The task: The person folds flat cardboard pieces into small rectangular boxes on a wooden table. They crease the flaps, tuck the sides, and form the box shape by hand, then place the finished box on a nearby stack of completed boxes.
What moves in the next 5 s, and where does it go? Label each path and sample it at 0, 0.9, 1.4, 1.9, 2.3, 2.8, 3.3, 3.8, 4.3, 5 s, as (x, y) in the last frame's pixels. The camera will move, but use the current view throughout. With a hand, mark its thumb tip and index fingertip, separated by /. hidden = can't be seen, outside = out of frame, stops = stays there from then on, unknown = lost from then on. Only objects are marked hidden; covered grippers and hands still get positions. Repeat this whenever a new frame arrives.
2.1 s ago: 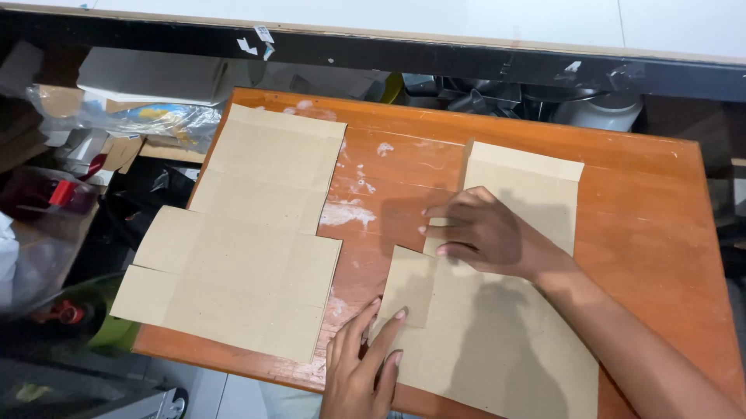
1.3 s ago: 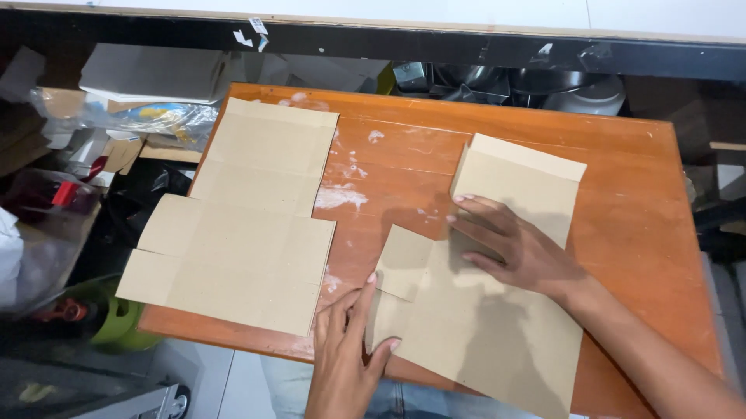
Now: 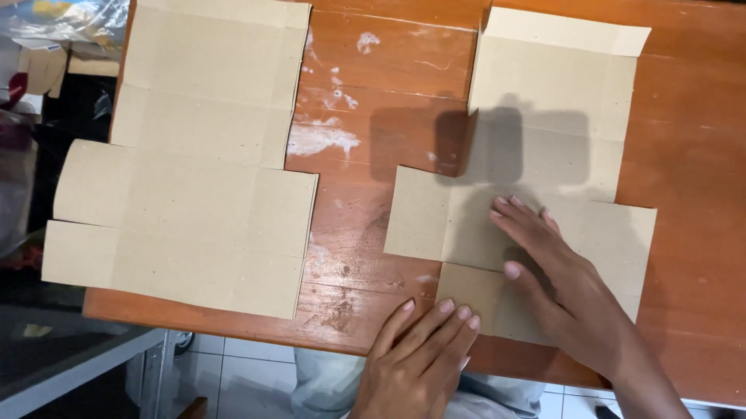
brown cardboard box blank: (542, 186) (529, 180) (520, 180) (511, 182) (513, 178) (514, 177) (530, 194) (539, 199) (544, 194) (542, 177)
left hand: (462, 350)/(476, 321) (456, 356)/(446, 302) (440, 313)/(440, 264) (450, 320)/(430, 236) (455, 319)/(412, 223) (451, 316)/(411, 223) (452, 322)/(415, 230) (448, 309)/(419, 238) (454, 321)/(424, 225) (437, 283)/(356, 218)
right hand: (509, 267)/(492, 214) (440, 267)/(471, 163) (447, 264)/(462, 169) (426, 304)/(450, 197) (434, 266)/(451, 190) (425, 276)/(436, 198) (417, 308)/(431, 201) (429, 305)/(433, 208) (457, 230)/(430, 170) (466, 210)/(448, 160)

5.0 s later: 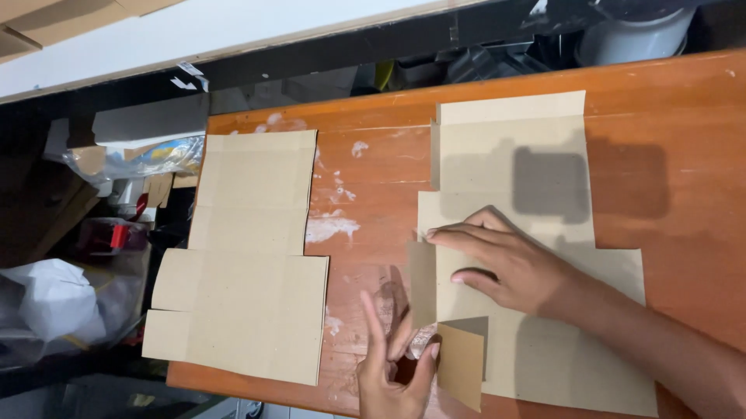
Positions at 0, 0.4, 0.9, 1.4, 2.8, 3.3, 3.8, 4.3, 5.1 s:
brown cardboard box blank: (516, 242) (521, 240) (517, 244) (518, 238) (520, 242) (518, 242) (519, 241) (528, 238) (512, 259)
left hand: (437, 347)/(359, 293) (482, 363)/(477, 319) (495, 380)/(476, 323) (497, 377)/(478, 319) (494, 379)/(476, 321) (492, 380)/(476, 320) (477, 368)/(472, 322) (474, 289)/(447, 231) (482, 315)/(455, 259)
right hand: (453, 278)/(431, 236) (483, 229)/(457, 223) (441, 247)/(440, 169) (430, 261)/(436, 176) (436, 299)/(432, 182) (435, 279)/(427, 174) (450, 250)/(454, 160) (462, 223)/(460, 169) (438, 205)/(451, 143)

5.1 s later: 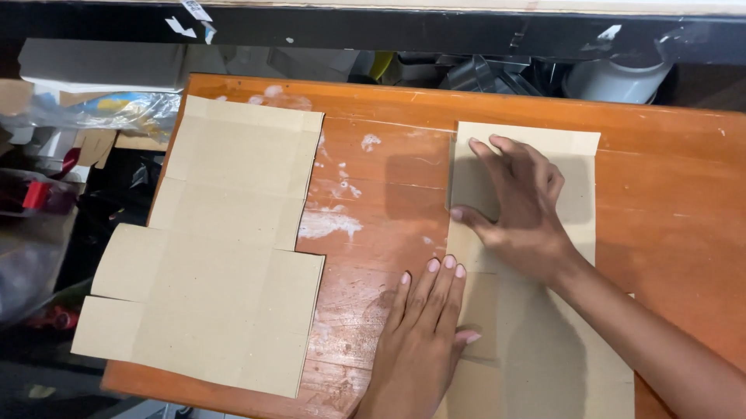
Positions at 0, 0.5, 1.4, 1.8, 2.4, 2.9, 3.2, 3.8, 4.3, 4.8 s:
brown cardboard box blank: (522, 279) (517, 280) (524, 280) (528, 280) (528, 279) (521, 269) (513, 270) (507, 271) (519, 267) (519, 277)
left hand: (481, 332)/(461, 272) (499, 363)/(459, 272) (499, 354)/(461, 271) (505, 359)/(463, 271) (453, 246)/(450, 183) (475, 264)/(464, 196) (470, 264)/(461, 203) (471, 261)/(463, 211) (483, 279)/(466, 211) (476, 279)/(465, 211)
right hand: (450, 213)/(472, 150) (454, 220)/(459, 152) (439, 246)/(455, 159) (446, 216)/(459, 162) (484, 183)/(481, 149) (465, 191)/(463, 160) (475, 145)/(466, 122) (444, 155)/(449, 125) (453, 191)/(471, 101) (444, 177)/(467, 105)

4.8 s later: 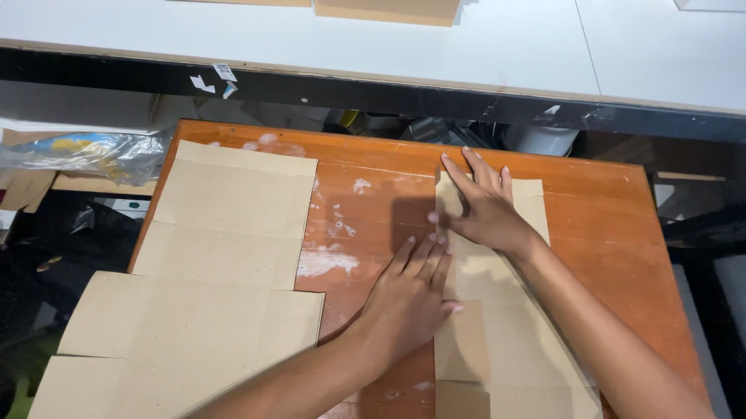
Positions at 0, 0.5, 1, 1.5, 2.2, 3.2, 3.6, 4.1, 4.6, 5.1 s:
left hand: (461, 308)/(448, 247) (459, 308)/(447, 251) (466, 309)/(451, 255) (462, 283)/(455, 249) (453, 283)/(457, 235) (446, 281)/(447, 236) (446, 281)/(446, 237) (445, 286)/(446, 242) (449, 290)/(447, 243) (475, 271)/(462, 214)
right hand: (428, 218)/(442, 158) (427, 188)/(441, 158) (425, 199)/(447, 157) (415, 204)/(441, 157) (427, 187)/(435, 155) (425, 188)/(422, 147) (425, 185)/(424, 144) (424, 183)/(426, 143) (468, 163)/(473, 130) (537, 205)/(535, 177)

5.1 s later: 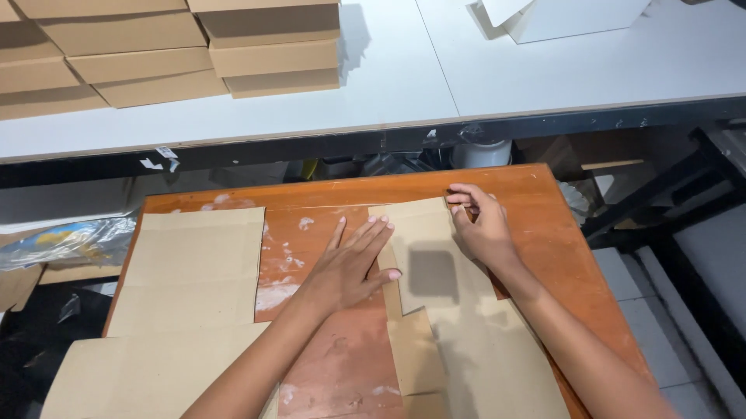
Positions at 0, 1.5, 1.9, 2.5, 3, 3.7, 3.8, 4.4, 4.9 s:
left hand: (403, 273)/(392, 230) (400, 269)/(393, 231) (400, 268)/(393, 230) (400, 279)/(392, 235) (435, 242)/(433, 208) (422, 230)/(432, 205) (425, 236)/(431, 221) (427, 230)/(427, 229) (444, 243)/(429, 220)
right hand: (455, 211)/(449, 188) (487, 164)/(482, 177) (489, 163)/(487, 179) (437, 231)/(425, 220) (458, 221)/(463, 182) (448, 246)/(437, 241) (446, 245)/(436, 239) (434, 260)/(438, 225) (451, 300)/(454, 258)

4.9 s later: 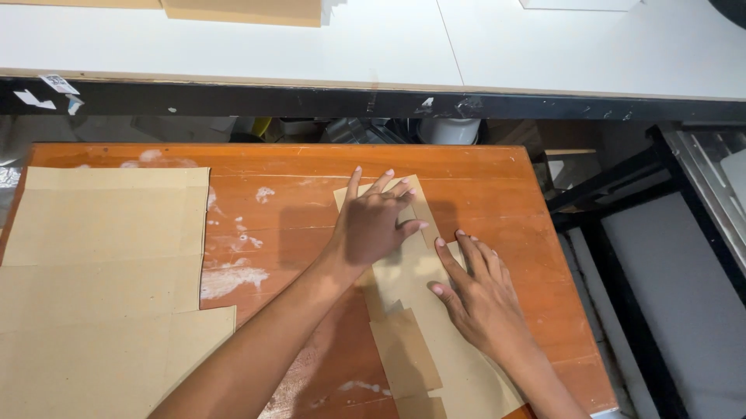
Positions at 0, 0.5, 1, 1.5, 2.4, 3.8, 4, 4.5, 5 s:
brown cardboard box blank: (420, 293) (419, 293) (419, 294) (419, 292) (423, 298) (415, 308) (420, 309) (432, 317) (407, 321)
left hand: (426, 226)/(411, 199) (424, 222)/(438, 213) (436, 252)/(437, 215) (436, 251)/(437, 214) (438, 253)/(437, 214) (436, 300)/(439, 294) (434, 289)/(438, 280) (511, 411)/(523, 345) outside/(463, 398)
right hand: (434, 289)/(438, 243) (456, 280)/(479, 234) (450, 288)/(439, 269) (448, 296)/(444, 258) (484, 344)/(535, 290) (494, 382)/(482, 335) (504, 395)/(490, 351) (492, 394)/(565, 348) outside/(463, 416)

